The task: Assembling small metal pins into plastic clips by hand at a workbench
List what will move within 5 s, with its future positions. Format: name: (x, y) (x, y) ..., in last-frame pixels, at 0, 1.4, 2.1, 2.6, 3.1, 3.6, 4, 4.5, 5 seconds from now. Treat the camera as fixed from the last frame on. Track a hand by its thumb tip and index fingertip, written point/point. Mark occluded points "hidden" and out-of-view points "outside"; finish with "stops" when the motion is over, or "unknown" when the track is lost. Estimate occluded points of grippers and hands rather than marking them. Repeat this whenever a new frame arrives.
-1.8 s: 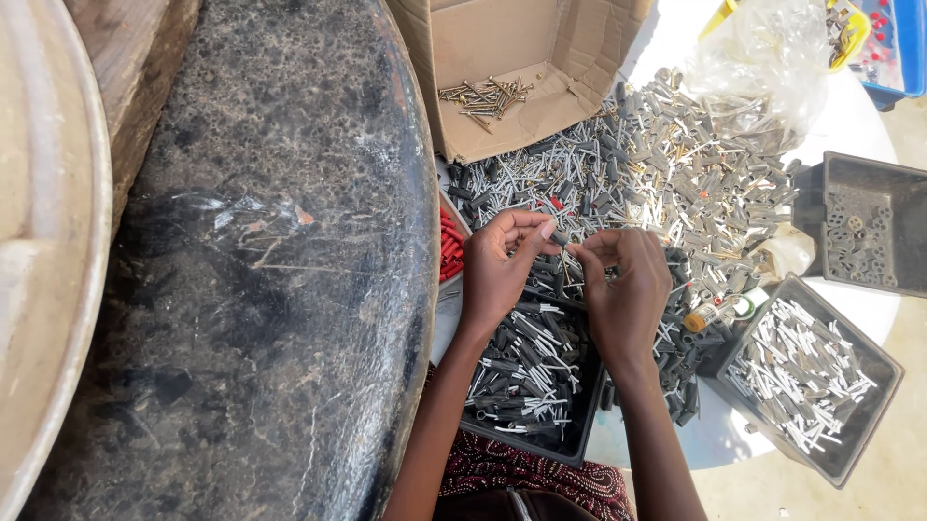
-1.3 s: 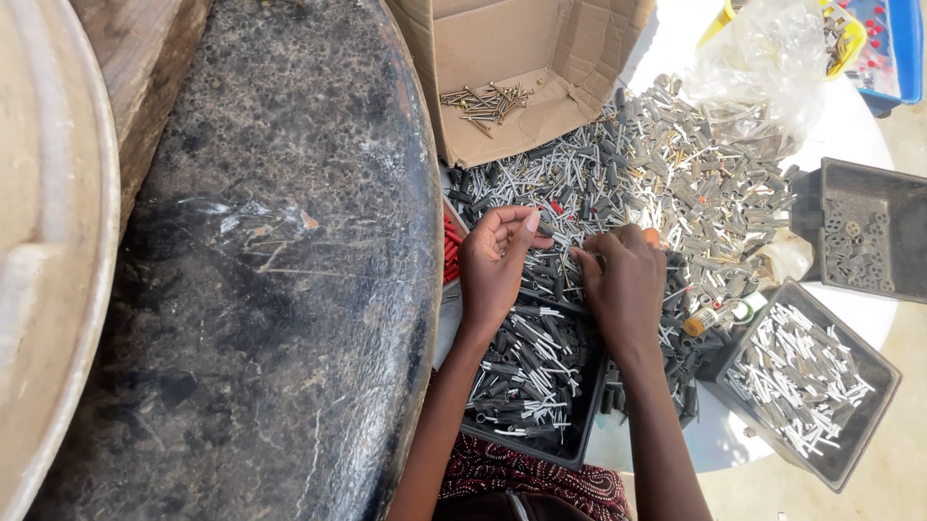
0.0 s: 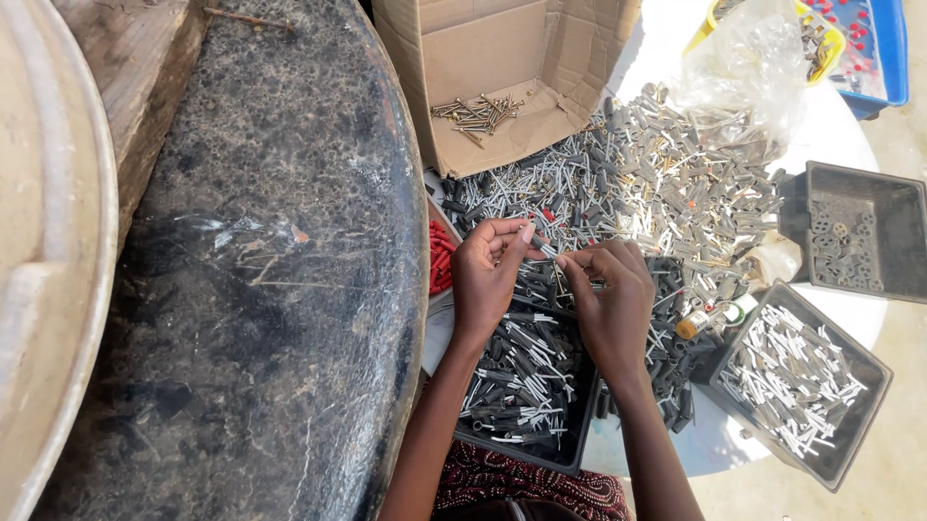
long brass screw: hidden hidden hidden hidden hidden hidden (649, 242) (635, 262) (627, 267)
right hand: (559, 254)/(565, 257) (565, 260)/(561, 268) (561, 266)/(556, 275) (610, 246)/(616, 247) (627, 245)/(625, 244) (624, 254)/(624, 254) (672, 260)/(673, 254) (650, 268)/(655, 261) (649, 270)/(650, 264)

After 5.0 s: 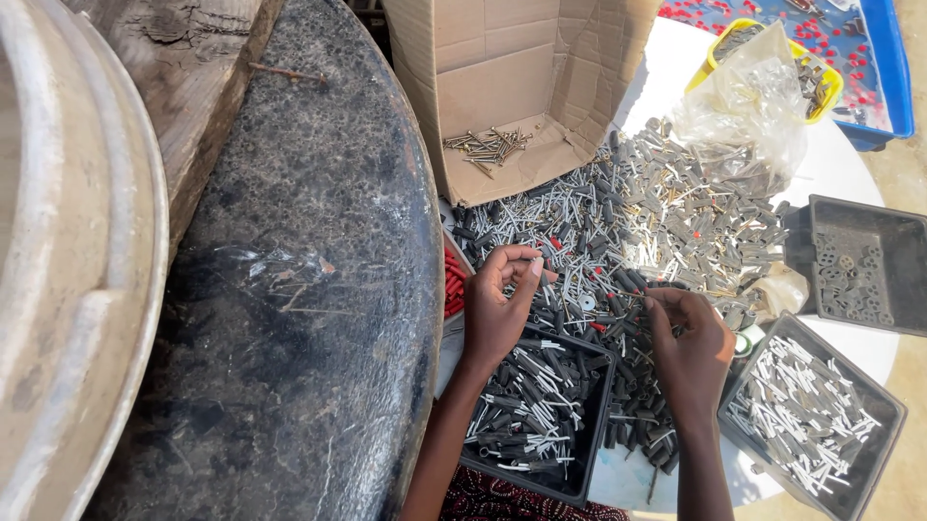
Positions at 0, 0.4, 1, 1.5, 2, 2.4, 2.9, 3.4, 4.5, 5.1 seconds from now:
long brass screw: (632, 295) (660, 306) (640, 296) hidden hidden hidden hidden hidden hidden hidden
dark grey plastic clip: hidden hidden hidden hidden hidden hidden hidden (560, 333) (533, 307) (529, 308)
left hand: (533, 262)/(540, 255) (536, 265)/(540, 260) (527, 260)/(534, 249) (528, 259)/(533, 250) (577, 307)/(586, 293) (539, 355)/(544, 329) (536, 352)/(535, 318) (566, 342)/(556, 330) (537, 313)/(526, 303) (535, 310)/(525, 304)
right hand: (654, 299)/(654, 292) (679, 291)/(682, 293) (661, 291)/(663, 296) (614, 205)/(609, 205) (616, 309)/(616, 298) (567, 322)/(566, 305) (580, 318)/(597, 311) (572, 345)/(568, 340) (577, 304)/(584, 304) (583, 158)/(587, 147)

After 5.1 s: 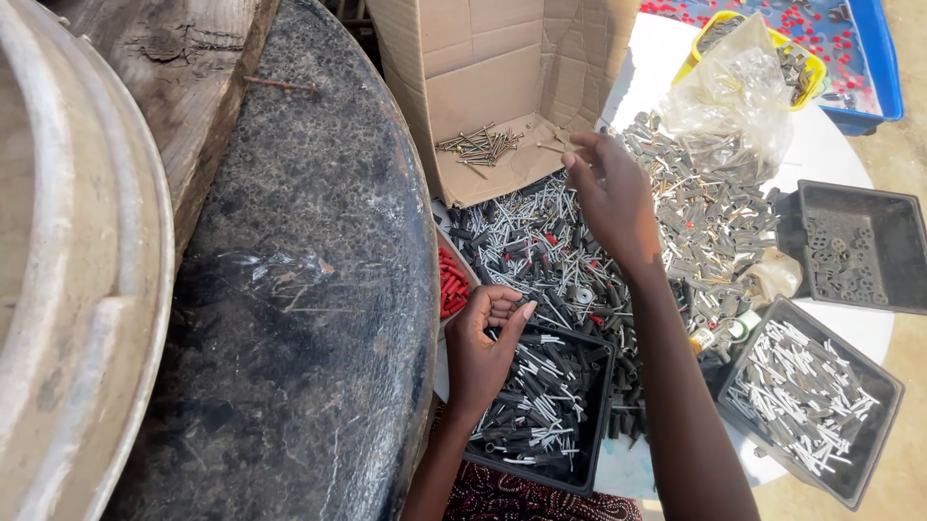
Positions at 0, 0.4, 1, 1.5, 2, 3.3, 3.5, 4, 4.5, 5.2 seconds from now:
dark grey plastic clip: (523, 301) (523, 296) (516, 294) (515, 295) (517, 295) (520, 291) (520, 291) (522, 293) (516, 296) (544, 299)
small silver metal pin: hidden hidden hidden hidden hidden hidden hidden hidden (586, 294) (556, 315)
left hand: (529, 302)/(519, 297) (525, 299)/(515, 297) (515, 298)/(510, 291) (515, 300)/(509, 289) (517, 301)/(513, 288) (515, 297)/(515, 285) (514, 296)/(516, 283) (516, 297)/(514, 284) (517, 304)/(517, 282) (535, 291)/(533, 280)
right hand: (569, 152)/(573, 142) (578, 295)/(585, 291) (577, 282)/(569, 262) (577, 283)/(560, 274) (577, 289)/(568, 293) (573, 307)/(579, 305) (573, 310)/(581, 303) (605, 306)/(606, 301) (592, 299)/(595, 290) (565, 327)/(569, 330)

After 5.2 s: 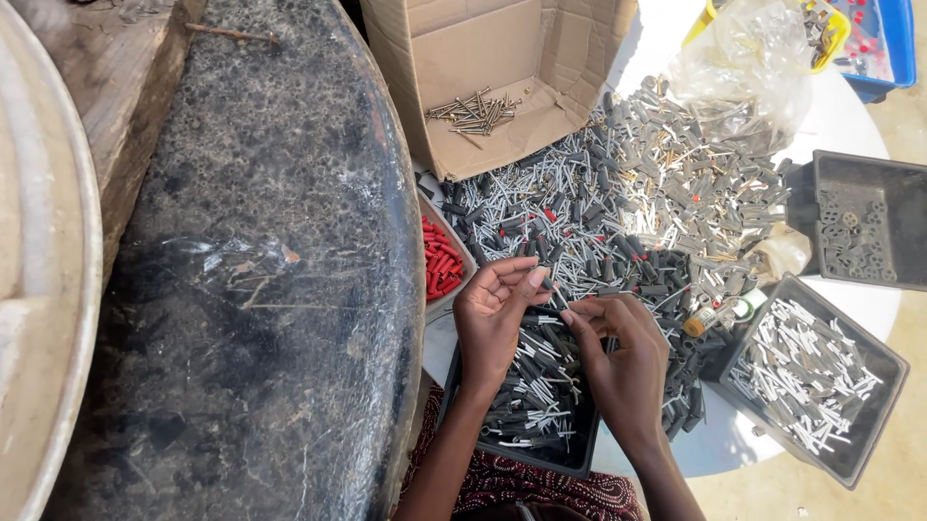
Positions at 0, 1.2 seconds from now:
dark grey plastic clip: (547, 282) (510, 251)
left hand: (538, 274)/(535, 262) (505, 261)/(502, 249)
right hand: (570, 313)/(574, 315) (581, 280)/(585, 280)

